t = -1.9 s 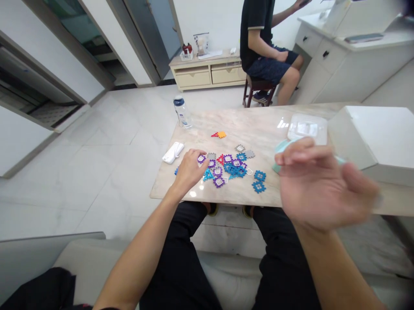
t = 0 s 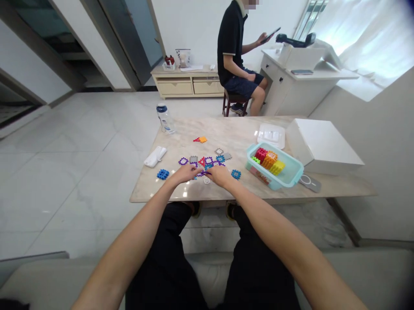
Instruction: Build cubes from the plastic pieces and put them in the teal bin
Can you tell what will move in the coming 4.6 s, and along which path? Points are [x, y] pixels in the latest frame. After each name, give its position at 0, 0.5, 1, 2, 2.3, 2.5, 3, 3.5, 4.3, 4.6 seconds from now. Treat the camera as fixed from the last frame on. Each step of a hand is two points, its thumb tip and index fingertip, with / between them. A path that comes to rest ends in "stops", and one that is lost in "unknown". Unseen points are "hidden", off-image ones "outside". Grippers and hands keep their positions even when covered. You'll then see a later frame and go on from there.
purple square tile with white window: [201, 173] [198, 174] [185, 181] [200, 189] stops
purple square tile with white window: [216, 164] [216, 164] [214, 164] [226, 159] [228, 160] [215, 160] [205, 155] [198, 159] [204, 161] [204, 160]
left hand: [204, 170]/[198, 177] [197, 172]/[198, 171] [184, 179]/[188, 178] [203, 191]/[200, 186] [208, 174]/[206, 170] [214, 165]/[211, 163] [207, 159]/[204, 160] [199, 155]/[200, 158] [206, 162]/[204, 160] [207, 163]/[203, 161]
right hand: [206, 176]/[208, 175] [219, 165]/[218, 161] [219, 164]/[217, 159] [224, 160]/[224, 158] [224, 161]/[226, 161] [212, 162]/[214, 162] [207, 158]/[208, 158] [203, 161]/[195, 158] [205, 169]/[201, 157] [207, 168]/[202, 157]

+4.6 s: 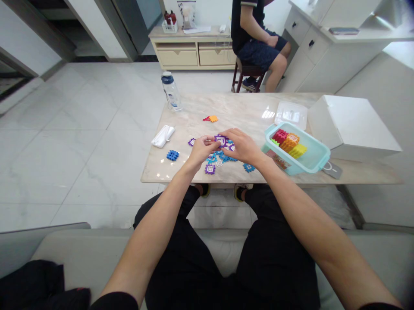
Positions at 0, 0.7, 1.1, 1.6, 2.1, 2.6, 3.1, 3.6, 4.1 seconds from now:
purple square tile with white window: [221, 140] [220, 144] [220, 143] [219, 144] [218, 143] [215, 147] [218, 146] [218, 145] [223, 152]
left hand: [223, 143]/[218, 141] [220, 141]/[219, 141] [220, 140]/[218, 140] [222, 147]/[216, 143] [221, 145]/[214, 142] [219, 150]/[216, 144] [223, 148]/[216, 145] [221, 145]/[217, 146] [202, 132]/[202, 135]
right hand: [223, 149]/[217, 137] [223, 151]/[216, 141] [221, 152]/[216, 141] [222, 152]/[218, 138] [218, 150]/[215, 140] [220, 155]/[208, 144] [218, 155]/[215, 142] [214, 156]/[213, 139] [219, 159]/[220, 149]

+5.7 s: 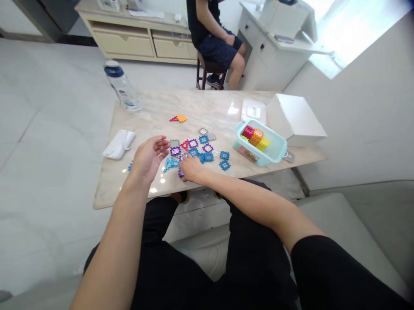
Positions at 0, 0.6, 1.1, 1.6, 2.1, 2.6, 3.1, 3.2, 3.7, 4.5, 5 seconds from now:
purple square tile with white window: [182, 174] [198, 143] [193, 146] [192, 147] [195, 144] [191, 147] [193, 151] [188, 156] [189, 160] [131, 191] [148, 184]
purple square tile with white window: [182, 170] [197, 140] [192, 144] [191, 145] [195, 143] [192, 145] [194, 150] [196, 152] [193, 158] [131, 189] [147, 183]
left hand: [163, 139]/[164, 138] [181, 145]/[182, 144] [181, 138]/[187, 145] [184, 141]/[192, 145] [183, 137]/[187, 140] [192, 145]/[187, 145] [186, 147]/[185, 146] [195, 154]/[190, 145] [194, 165]/[191, 154] [140, 193]/[128, 191] [152, 187]/[139, 185]
right hand: [183, 179]/[182, 169] [191, 150]/[195, 139] [190, 156]/[186, 138] [190, 156]/[183, 139] [194, 152]/[190, 137] [192, 154]/[188, 142] [197, 158]/[196, 148] [200, 159]/[199, 150] [197, 164]/[195, 154] [202, 167]/[202, 163] [215, 163]/[213, 159]

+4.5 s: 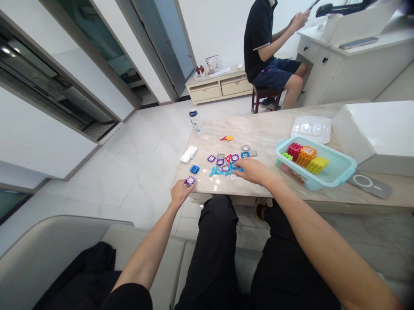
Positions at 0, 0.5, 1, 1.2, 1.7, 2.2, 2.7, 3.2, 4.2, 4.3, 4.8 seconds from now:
purple square tile with white window: [190, 182] [200, 181] stops
purple square tile with white window: [190, 181] [200, 180] stops
left hand: [194, 185]/[189, 182] [202, 184]/[195, 180] [201, 186]/[195, 180] [201, 185]/[196, 181] [200, 186]/[195, 181] [202, 185]/[194, 178] [240, 234]/[229, 208] [227, 222]/[228, 205] [208, 203]/[210, 201] [208, 187]/[210, 187] [198, 159]/[200, 158]
right hand: [234, 173]/[236, 170] [246, 171]/[246, 169] [250, 177]/[251, 174] [251, 179]/[250, 175] [254, 182]/[253, 177] [255, 183]/[254, 177] [252, 185]/[252, 180] [240, 176]/[239, 173] [240, 172]/[238, 172] [236, 168]/[235, 168] [221, 165]/[222, 159]

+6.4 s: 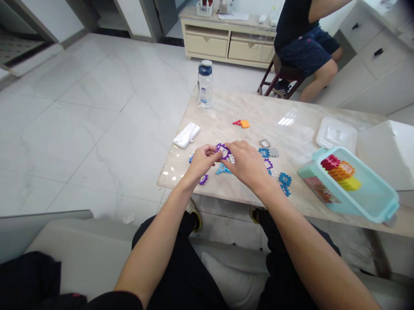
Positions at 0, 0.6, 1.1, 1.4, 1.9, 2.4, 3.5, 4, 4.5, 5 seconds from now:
purple square tile with white window: [203, 180] [203, 180] [203, 180] [203, 180] [203, 180] [201, 179] [223, 158] [234, 165] [227, 168] [229, 168]
purple square tile with white window: [203, 179] [203, 179] [203, 179] [203, 179] [203, 179] [201, 178] [224, 158] [237, 164] [229, 167] [231, 167]
purple square tile with white center: [223, 152] [215, 159] [213, 157] [213, 157] [204, 177] [202, 176] [226, 158] [241, 163] [235, 167] [233, 166]
left hand: [225, 153]/[220, 153] [215, 158]/[215, 154] [215, 157]/[208, 155] [213, 157]/[207, 156] [181, 145]/[181, 143] [182, 145]/[183, 143] [211, 146]/[218, 153] [243, 163]/[243, 162] [220, 150]/[235, 161] [221, 146]/[241, 162]
right hand: [221, 159]/[221, 149] [216, 165]/[214, 151] [213, 165]/[217, 155] [212, 164]/[216, 154] [201, 184]/[209, 177] [200, 185]/[207, 178] [223, 165]/[223, 151] [235, 173]/[234, 154] [230, 175]/[228, 160] [229, 175]/[224, 160]

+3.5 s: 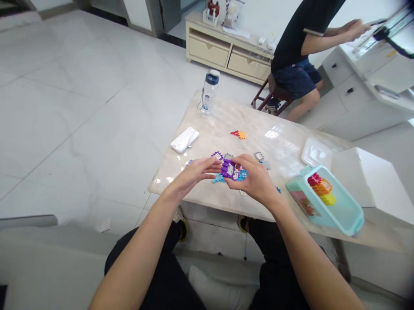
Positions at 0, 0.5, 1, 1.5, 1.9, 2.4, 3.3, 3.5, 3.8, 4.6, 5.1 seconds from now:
purple square tile with white window: [227, 170] [238, 177] [228, 179] [232, 179] [241, 177] [239, 180] [237, 180] [237, 180] [237, 180] stops
purple square tile with white window: [228, 170] [240, 177] [230, 178] [233, 179] [243, 177] [240, 179] [237, 179] [237, 179] [238, 179] stops
purple square tile with white center: [230, 170] [245, 176] [236, 179] [235, 178] [245, 176] stops
left hand: [218, 157]/[222, 164] [249, 177]/[246, 175] [223, 160]/[237, 173] [226, 157]/[244, 174] [244, 176]/[250, 180] [243, 178]/[248, 181] [243, 174]/[244, 180] [243, 174]/[246, 172] [244, 174]/[246, 170] [244, 180]/[246, 178] [244, 181]/[247, 180]
right hand: [226, 177]/[227, 162] [239, 186]/[238, 166] [231, 186]/[230, 171] [230, 186]/[227, 171] [237, 185]/[236, 165] [236, 186]/[234, 167] [235, 186]/[231, 168] [236, 186]/[231, 168] [234, 187]/[231, 168] [240, 182]/[236, 166] [238, 182]/[235, 167]

